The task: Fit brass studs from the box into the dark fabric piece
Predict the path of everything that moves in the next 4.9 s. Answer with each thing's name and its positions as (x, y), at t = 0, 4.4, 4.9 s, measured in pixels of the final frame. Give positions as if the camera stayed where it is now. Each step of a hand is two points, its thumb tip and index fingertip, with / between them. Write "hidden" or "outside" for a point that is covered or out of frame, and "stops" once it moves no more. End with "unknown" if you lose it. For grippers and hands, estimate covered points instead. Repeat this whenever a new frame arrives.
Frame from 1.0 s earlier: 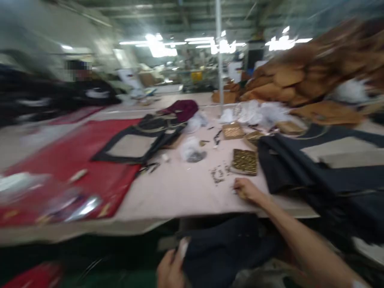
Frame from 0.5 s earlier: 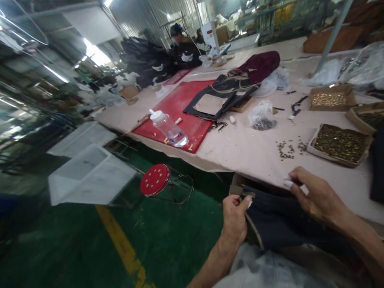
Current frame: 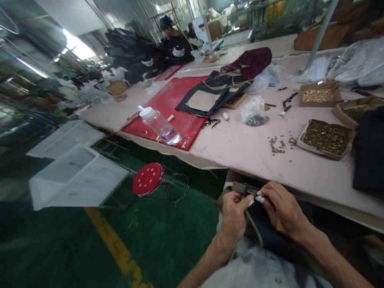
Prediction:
dark fabric piece with tan trim: (267, 224) (268, 209) (269, 220)
left hand: (254, 194)/(252, 197) (246, 190)/(246, 192) (246, 198)/(246, 199)
right hand: (264, 200)/(261, 199) (296, 164)/(294, 165) (282, 181)/(281, 180)

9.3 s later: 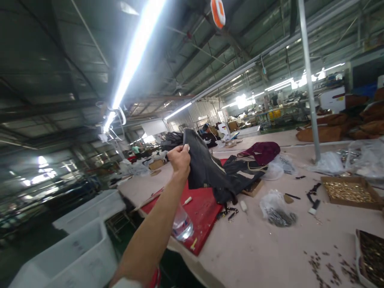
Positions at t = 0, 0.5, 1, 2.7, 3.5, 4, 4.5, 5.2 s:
dark fabric piece with beige panel: (207, 168) (233, 220) hidden hidden outside outside outside outside

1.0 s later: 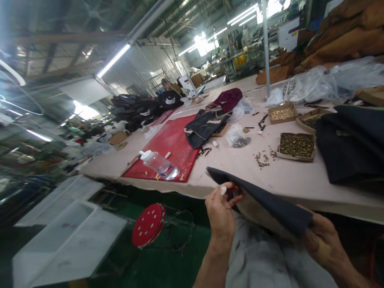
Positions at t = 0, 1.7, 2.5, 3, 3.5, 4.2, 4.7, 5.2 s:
dark fabric piece with beige panel: (267, 206) (276, 231) (263, 224) (263, 227) (261, 226) (258, 224) (264, 237) (262, 240)
left hand: (225, 186)/(229, 188) (267, 275)/(265, 245) (232, 222)/(227, 208) (228, 223)/(228, 218) unknown
right hand: (290, 223)/(282, 212) (331, 223)/(335, 215) (323, 224)/(332, 208) unknown

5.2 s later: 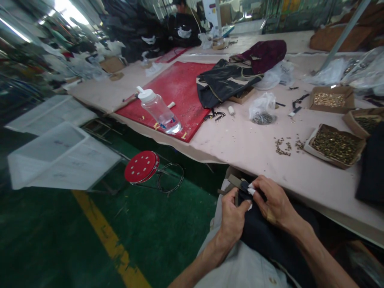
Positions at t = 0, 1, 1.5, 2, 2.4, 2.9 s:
dark fabric piece with beige panel: (273, 236) (273, 223) (274, 222) (279, 232) (276, 242) (276, 244)
left hand: (252, 203)/(250, 194) (248, 199)/(246, 194) (248, 199)/(247, 191) (250, 204)/(249, 196) (251, 204)/(250, 200) (252, 197)/(250, 204)
right hand: (255, 193)/(253, 193) (290, 154)/(288, 151) (292, 154)/(291, 153) (293, 158)/(294, 160) (264, 194)/(262, 193) (262, 205)/(260, 204)

